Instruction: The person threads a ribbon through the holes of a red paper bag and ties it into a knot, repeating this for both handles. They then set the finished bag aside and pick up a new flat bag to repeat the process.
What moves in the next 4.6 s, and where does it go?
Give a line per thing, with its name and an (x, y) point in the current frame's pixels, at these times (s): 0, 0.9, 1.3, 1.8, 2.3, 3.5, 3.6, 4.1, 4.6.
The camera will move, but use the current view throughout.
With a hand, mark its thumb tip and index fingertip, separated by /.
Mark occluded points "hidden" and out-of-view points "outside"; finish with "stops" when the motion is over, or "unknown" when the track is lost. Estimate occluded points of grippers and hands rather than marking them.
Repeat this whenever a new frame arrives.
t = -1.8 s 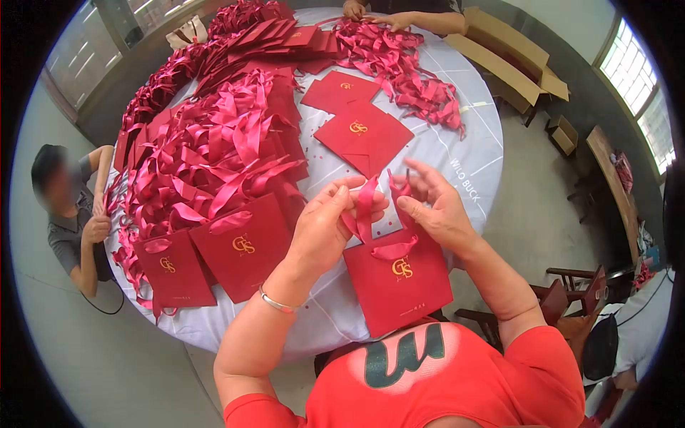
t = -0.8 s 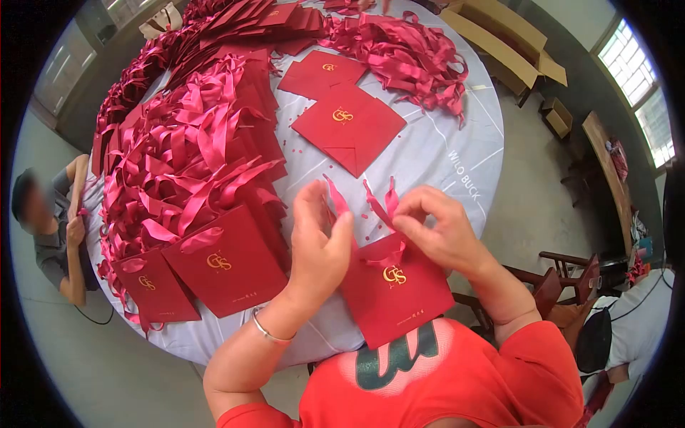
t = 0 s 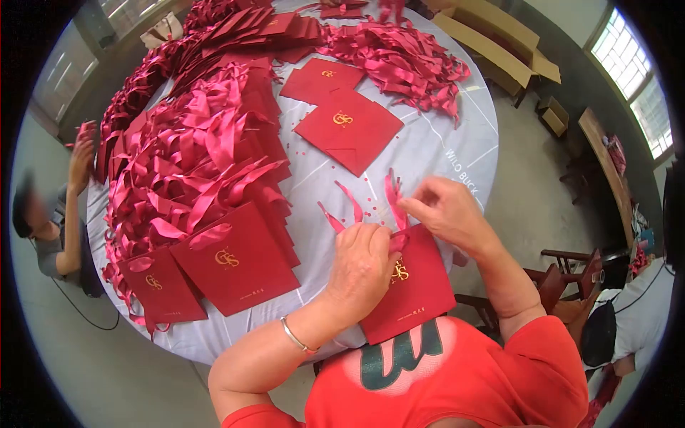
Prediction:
red paper gift bag with gold logo: (407, 285) (397, 241) (386, 253) (380, 248) (381, 252) (247, 269) (241, 265) (243, 274) (244, 274)
left hand: (393, 258)/(390, 236) (361, 213)/(361, 202) (352, 216)/(361, 209) (324, 201)/(332, 194) (323, 196)/(345, 189) (77, 243)/(91, 235) (83, 245)/(95, 238) (100, 254)/(111, 245) (242, 326)/(185, 300)
right hand: (406, 201)/(418, 200) (434, 196)/(448, 196) (423, 233)/(453, 221) (402, 198)/(393, 185) (399, 224)/(389, 210) (232, 273)/(219, 252) (213, 268)/(204, 243) (242, 263)/(210, 234) (324, 179)/(318, 154)

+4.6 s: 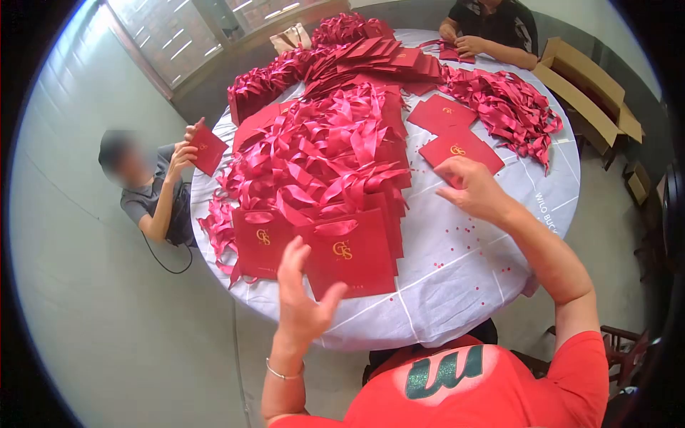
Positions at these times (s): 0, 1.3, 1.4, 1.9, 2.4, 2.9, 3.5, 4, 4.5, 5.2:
red paper gift bag with gold logo: (348, 255) (348, 255) (348, 256) (308, 291) (286, 304) (311, 311) (342, 314) (351, 311) (326, 297) (351, 249)
left hand: (341, 286)/(306, 247) (375, 262)/(327, 227) (380, 263)/(322, 230) (331, 297)/(290, 258) (246, 330)/(246, 307) (268, 337)/(266, 298) (310, 339)/(314, 304) (320, 340)/(317, 301) (294, 329)/(286, 295) (384, 271)/(324, 232)
right hand: (440, 191)/(439, 171) (424, 232)/(410, 208) (399, 237)/(385, 208) (366, 275)/(335, 230) (369, 264)/(337, 236) (343, 245)/(334, 231) (350, 268)/(354, 261) (340, 245)/(347, 255) (353, 216)/(355, 219) (450, 215)/(447, 205)

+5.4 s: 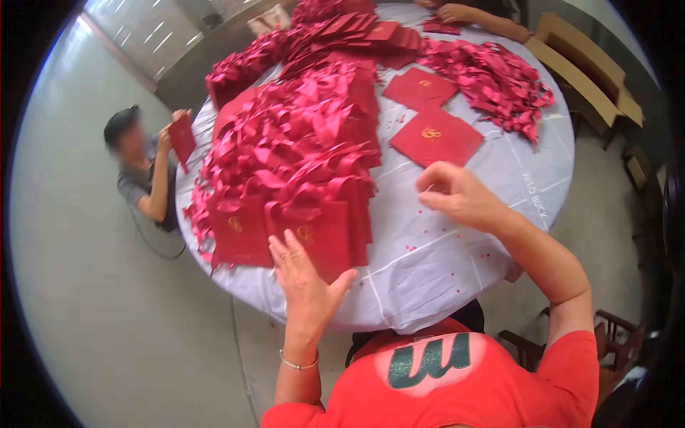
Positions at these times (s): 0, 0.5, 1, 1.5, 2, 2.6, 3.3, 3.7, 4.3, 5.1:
red paper gift bag with gold logo: (437, 140) (432, 143) (450, 191) (445, 244) (453, 258) (454, 258) (453, 259) (450, 281) (443, 300) (441, 292)
pink satin ribbon: hidden hidden hidden hidden (482, 110) (464, 168) (469, 156) (474, 167) (471, 204) (470, 197)
left hand: (351, 273)/(285, 232) (352, 271)/(299, 234) (422, 196)/(415, 170) (441, 207)/(427, 202) (453, 221)/(431, 216) (450, 221)/(433, 217) (452, 220)/(436, 217) (459, 242)/(449, 234) (457, 260)/(462, 266) (452, 258)/(463, 262)
right hand: (421, 199)/(420, 190) (440, 179)/(447, 123) (437, 241)/(452, 205) (436, 258)/(441, 238) (476, 119)/(482, 123) (488, 217)/(490, 213) (492, 225)/(489, 207) (493, 226)/(499, 220) (475, 271)/(482, 266) (475, 269)/(479, 260)

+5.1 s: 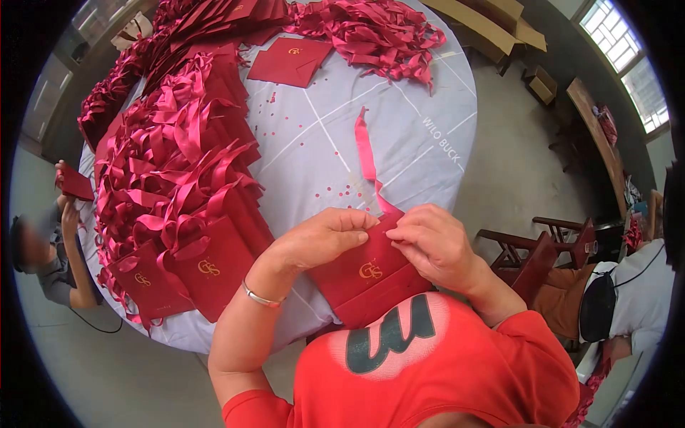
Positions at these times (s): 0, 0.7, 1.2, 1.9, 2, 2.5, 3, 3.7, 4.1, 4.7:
red paper gift bag with gold logo: (370, 276) (372, 277) (374, 279) (374, 278) (373, 278) (370, 279) (371, 281) (381, 291) (392, 290) (380, 284)
pink satin ribbon: (368, 167) (369, 168) (369, 168) (368, 169) (367, 169) (367, 172) (377, 179) (412, 236) (433, 241) (425, 227)
left hand: (369, 238)/(382, 237) (367, 243)/(390, 230) (369, 250)/(378, 242) (372, 244)/(384, 237) (373, 243)/(383, 237) (369, 244)/(378, 237) (368, 245)/(377, 234) (379, 256)/(379, 246) (386, 265)/(388, 255) (375, 248)/(372, 236)
right hand: (398, 242)/(400, 235) (405, 225)/(406, 216) (395, 225)/(394, 218) (395, 245)/(402, 240) (394, 245)/(402, 242) (392, 245)/(397, 244) (385, 243)/(393, 229) (386, 242)/(389, 245) (400, 257)/(405, 257) (345, 163)/(351, 156)

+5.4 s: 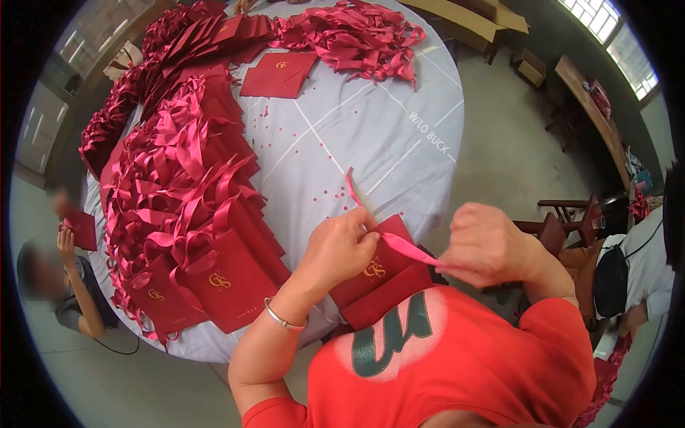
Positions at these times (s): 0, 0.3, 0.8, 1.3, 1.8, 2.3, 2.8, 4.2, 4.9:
red paper gift bag with gold logo: (378, 275) (377, 276) (377, 281) (387, 294) (393, 322) (396, 326) (391, 320) (383, 325) (393, 319)
pink satin ribbon: (410, 250) (412, 258) (413, 274) (374, 226) (378, 253) (379, 264) (368, 273) (365, 272) (392, 313)
left hand: (373, 236)/(367, 231) (371, 235)/(364, 229) (369, 244)/(369, 239) (372, 265)/(375, 258) (348, 318)/(351, 308) (354, 323)/(354, 307) (347, 308)/(355, 306) (346, 311)/(356, 308) (353, 312)/(355, 306)
right hand: (446, 265)/(457, 259) (453, 280)/(460, 279) (452, 270)/(461, 249) (384, 241)/(389, 234) (387, 271)/(386, 264) (390, 278)/(375, 273) (386, 285)/(378, 279) (369, 312)/(365, 310) (357, 292)/(353, 280)

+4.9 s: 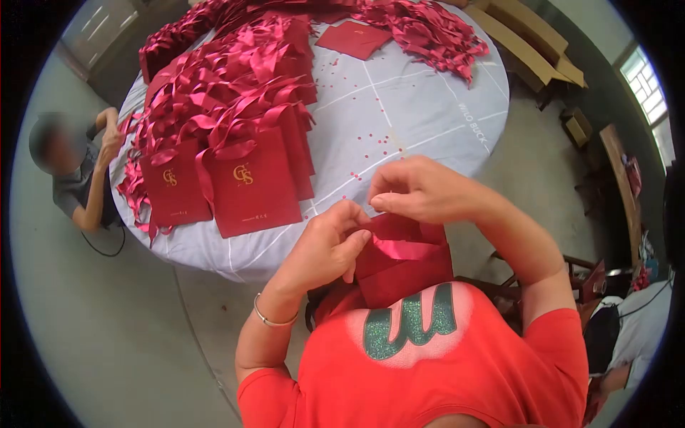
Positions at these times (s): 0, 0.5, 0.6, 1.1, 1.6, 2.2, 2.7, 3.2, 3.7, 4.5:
red paper gift bag with gold logo: (402, 257) (409, 256) (410, 257) (413, 249) (407, 247) (405, 244) (408, 248) (404, 235) (475, 72) (404, 166)
pink satin ribbon: (404, 249) (416, 261) (418, 266) (405, 249) (404, 237) (404, 235) (400, 228) (390, 207) (408, 38) (368, 104)
left hand: (366, 236)/(369, 231) (367, 244)/(355, 235) (368, 244)/(357, 235) (376, 240)/(371, 226) (375, 230)/(374, 218) (376, 226)/(380, 209) (371, 240)/(386, 218) (362, 226)/(368, 204) (348, 136)/(345, 107) (380, 164)/(371, 147)
right hand: (378, 211)/(377, 202) (370, 241)/(361, 230) (370, 234)/(361, 221) (374, 161)/(369, 155) (405, 155)/(415, 156) (384, 163)/(389, 161) (379, 139)/(375, 133) (451, 188)/(452, 182) (484, 86)/(482, 68) (467, 90)/(472, 80)

